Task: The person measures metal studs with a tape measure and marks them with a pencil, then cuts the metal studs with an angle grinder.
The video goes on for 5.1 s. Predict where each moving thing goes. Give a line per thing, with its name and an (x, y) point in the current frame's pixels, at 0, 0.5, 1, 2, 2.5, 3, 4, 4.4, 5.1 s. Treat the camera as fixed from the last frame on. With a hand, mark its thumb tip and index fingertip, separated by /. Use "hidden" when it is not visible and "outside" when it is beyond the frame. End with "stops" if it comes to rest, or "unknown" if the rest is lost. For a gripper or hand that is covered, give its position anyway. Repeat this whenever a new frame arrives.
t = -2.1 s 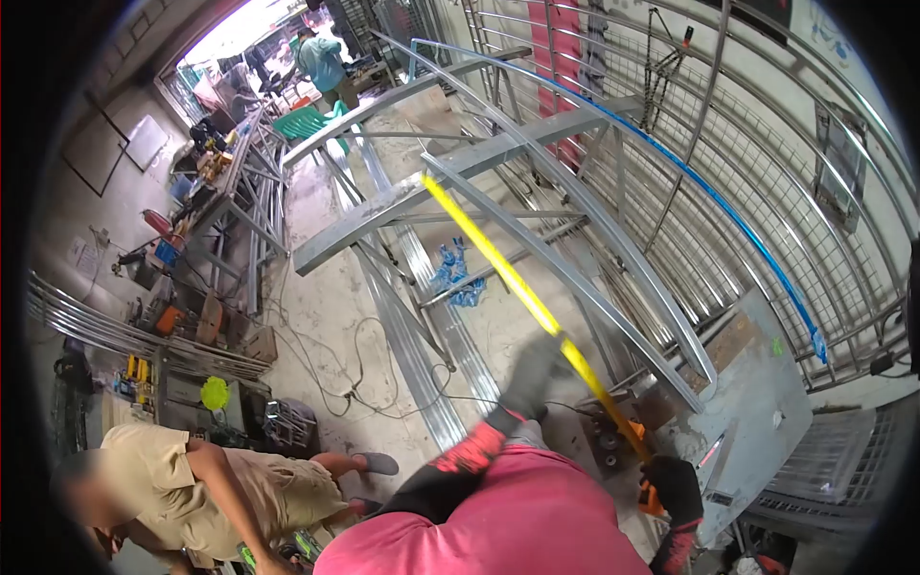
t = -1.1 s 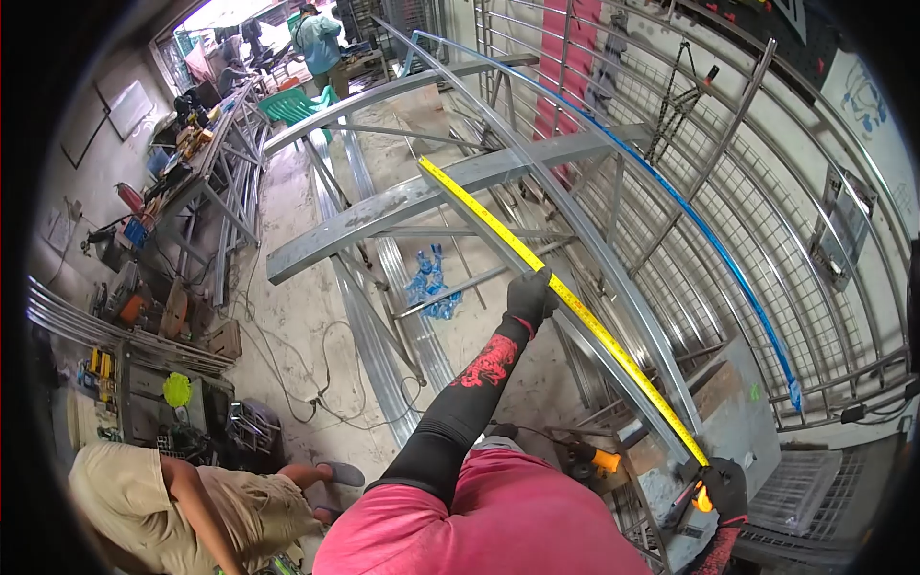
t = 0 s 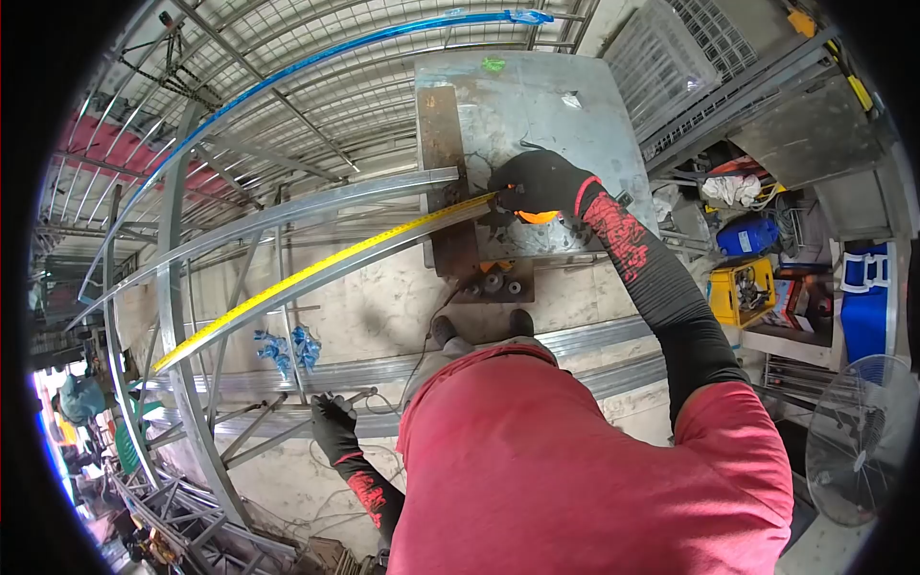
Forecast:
orange tape measure with yellow blade: (538, 213) (537, 216) (535, 216) (535, 218) (538, 216) (539, 217) (537, 221) (539, 212) (512, 226)
left hand: (310, 396)/(326, 396) (344, 398)/(357, 398) (356, 400)/(372, 397) (384, 411)/(395, 409) (385, 414)/(397, 414) (383, 417)/(397, 413) (385, 416)/(396, 414) (301, 325)/(282, 309) (265, 293)/(260, 281)
right hand: (504, 198)/(497, 190) (500, 198)/(498, 193) (499, 202)/(502, 195) (497, 206)/(492, 194) (500, 201)/(485, 196) (500, 200)/(489, 196) (499, 202)/(496, 198) (502, 194)/(489, 189) (523, 191)/(512, 187)

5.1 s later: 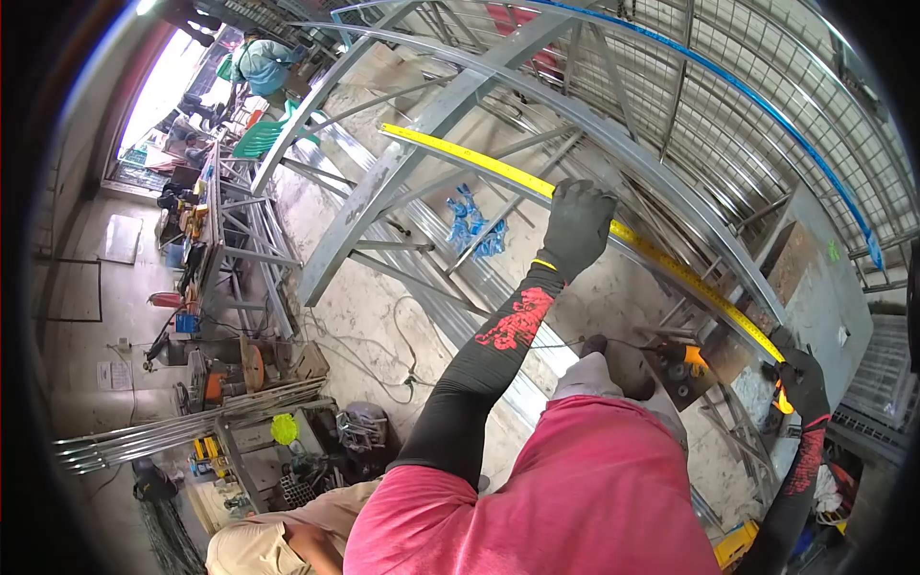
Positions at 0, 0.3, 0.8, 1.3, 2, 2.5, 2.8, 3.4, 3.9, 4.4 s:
orange tape measure with yellow blade: (783, 398) (786, 400) (790, 404) (786, 401) (779, 403) (779, 403) (777, 405) (779, 403) (780, 403) (775, 451)
left hand: (608, 218)/(611, 205) (606, 218)/(607, 215) (614, 219)/(614, 202) (627, 226)/(623, 207) (618, 221)/(612, 200) (613, 219)/(607, 196) (613, 219)/(603, 198) (615, 218)/(603, 194) (607, 218)/(594, 195) (479, 234)/(526, 211)
right hand: (788, 370)/(785, 358) (785, 368)/(781, 360) (780, 368)/(779, 351) (778, 367)/(775, 357) (781, 365)/(779, 353) (785, 366)/(782, 355) (783, 369)/(784, 358) (784, 371)/(781, 360) (784, 370)/(781, 357) (758, 414)/(759, 409)

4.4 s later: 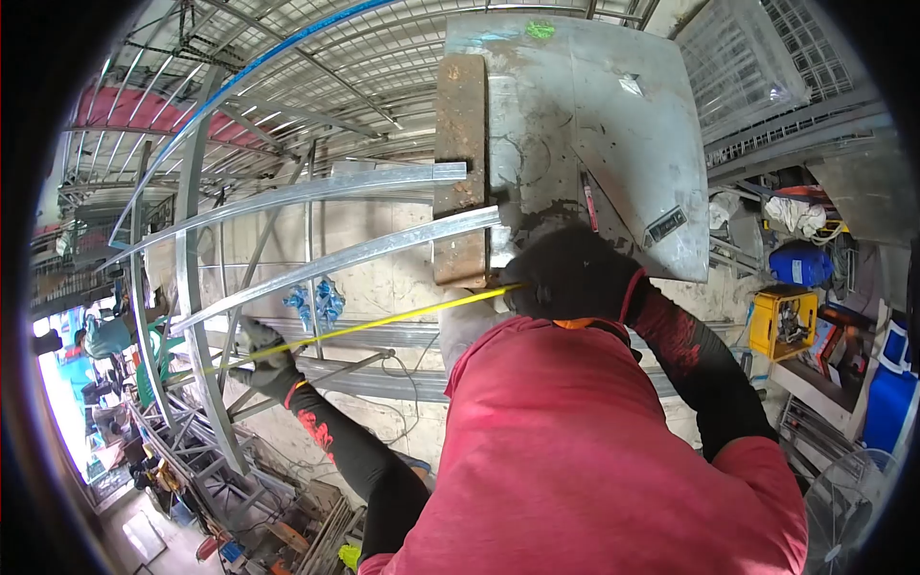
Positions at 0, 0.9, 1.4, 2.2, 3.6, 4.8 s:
orange tape measure with yellow blade: (575, 321) (630, 280) (655, 205) (647, 202) (656, 198) (656, 198)
short galvanized metal stud: (328, 263) (324, 264) (318, 272) (301, 323) (314, 277) (328, 297)
left hand: (227, 369)/(238, 323) (298, 288)/(317, 265) (335, 263)/(349, 234) (275, 340)/(285, 309) (291, 306)/(319, 265) (290, 300)/(307, 281)
right hand: (517, 297)/(524, 284) (617, 245)/(615, 209) (653, 164)/(664, 158) (648, 160)/(663, 148) (463, 270)/(458, 261) (483, 258)/(462, 242)

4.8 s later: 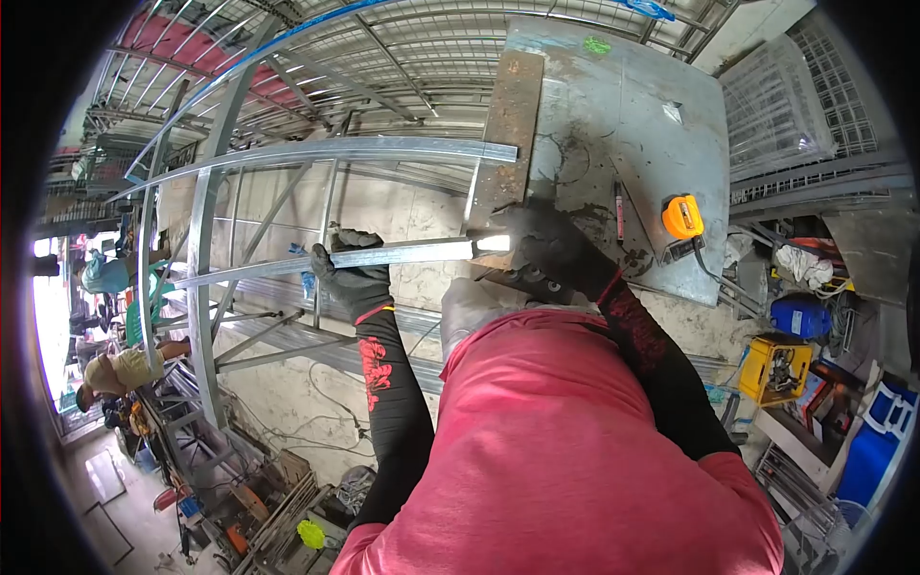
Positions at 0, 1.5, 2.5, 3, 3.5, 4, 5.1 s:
short galvanized metal stud: (345, 259) (379, 221) (341, 206) stops
orange and black angle grinder: hidden hidden hidden hidden (521, 279) (549, 357) (635, 303)
left hand: (313, 249)/(334, 234) (358, 203)/(387, 193) (374, 363)/(385, 368) (410, 468)/(411, 462) (370, 389)/(370, 384) (481, 384)/(481, 353) (584, 405)/(591, 381)
right hand: (520, 238)/(501, 221) (548, 250)/(548, 217) (505, 250)/(499, 257) (510, 247)/(504, 254) (532, 255)/(524, 261) (562, 355)/(549, 328) (647, 327)/(621, 305)

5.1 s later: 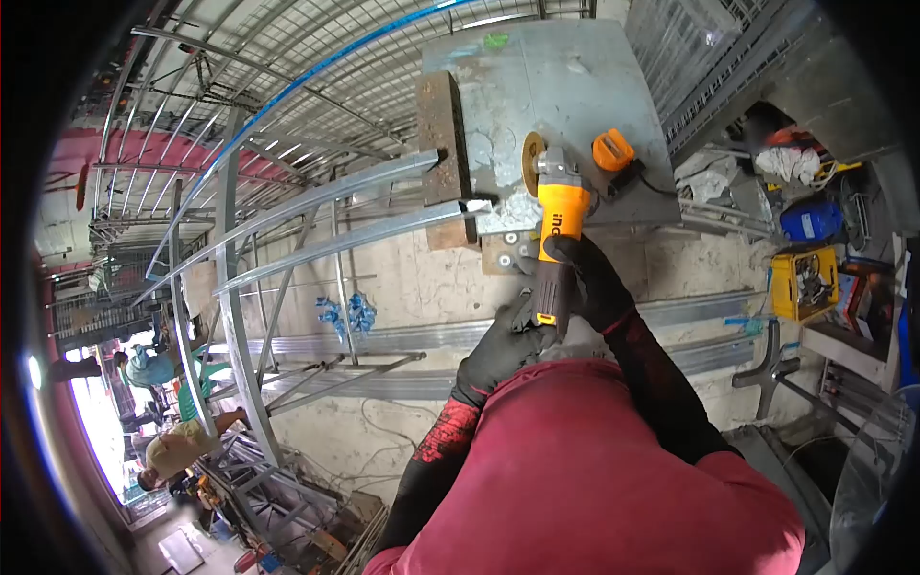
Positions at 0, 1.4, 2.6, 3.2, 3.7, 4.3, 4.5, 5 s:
orange and black angle grinder: (558, 227) (522, 263) (510, 265) (513, 262) (497, 266) (519, 264) (498, 266) (500, 267)
left hand: (550, 334)/(554, 312) (429, 226)/(409, 212) stops
right hand: (563, 239)/(546, 234) (517, 280)/(514, 280) (506, 285)/(504, 278) (502, 285)/(505, 281) (488, 287)/(489, 282) (512, 282)/(512, 277) (490, 287)/(493, 280) (492, 287)/(494, 280)

